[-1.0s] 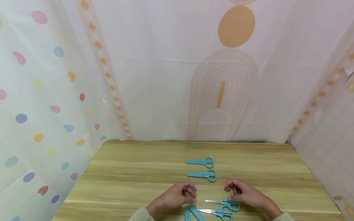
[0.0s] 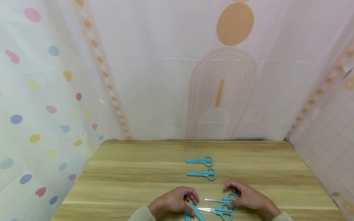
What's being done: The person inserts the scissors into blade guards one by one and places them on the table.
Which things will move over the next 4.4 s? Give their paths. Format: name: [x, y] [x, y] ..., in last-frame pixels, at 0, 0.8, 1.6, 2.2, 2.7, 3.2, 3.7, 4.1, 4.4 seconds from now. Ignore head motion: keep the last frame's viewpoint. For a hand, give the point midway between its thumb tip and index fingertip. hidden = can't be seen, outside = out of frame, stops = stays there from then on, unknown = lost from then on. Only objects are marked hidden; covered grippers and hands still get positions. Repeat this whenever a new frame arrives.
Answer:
teal-handled scissors: [226, 200] [225, 199] [226, 197] [226, 195] [226, 193] [226, 192] [226, 191] [226, 188] [226, 187]
teal blade guard: [196, 212] [196, 212] [197, 211] [198, 210] [198, 204] [197, 196] [192, 192] [190, 186] [189, 186]
left hand: [188, 205] [187, 205] [187, 207] [187, 207] [188, 204] [185, 196] [182, 191] [181, 186] [182, 184]
right hand: [217, 196] [218, 195] [217, 194] [216, 192] [215, 191] [216, 190] [216, 188] [216, 185] [215, 183]

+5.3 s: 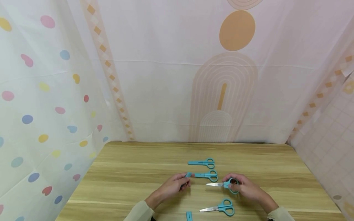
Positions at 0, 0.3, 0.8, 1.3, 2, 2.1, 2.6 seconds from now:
teal-handled scissors: [226, 185] [227, 183] [228, 179] [229, 177] [227, 176] stops
right hand: [217, 182] [218, 180] [218, 177] [218, 174] [217, 173] stops

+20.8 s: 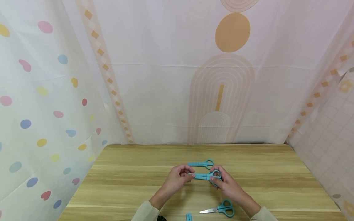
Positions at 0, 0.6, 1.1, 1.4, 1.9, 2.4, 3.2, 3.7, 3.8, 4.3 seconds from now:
teal-handled scissors: [210, 177] [211, 178] [211, 180] [211, 181] [211, 182] [211, 186] stops
teal blade guard: [199, 176] [198, 177] [198, 179] [198, 181] [198, 182] [198, 186] stops
left hand: [186, 172] [185, 172] [184, 175] [183, 178] [183, 177] [182, 181] [181, 184] stops
right hand: [201, 173] [203, 173] [204, 175] [204, 176] [203, 177] [204, 181] [204, 184] stops

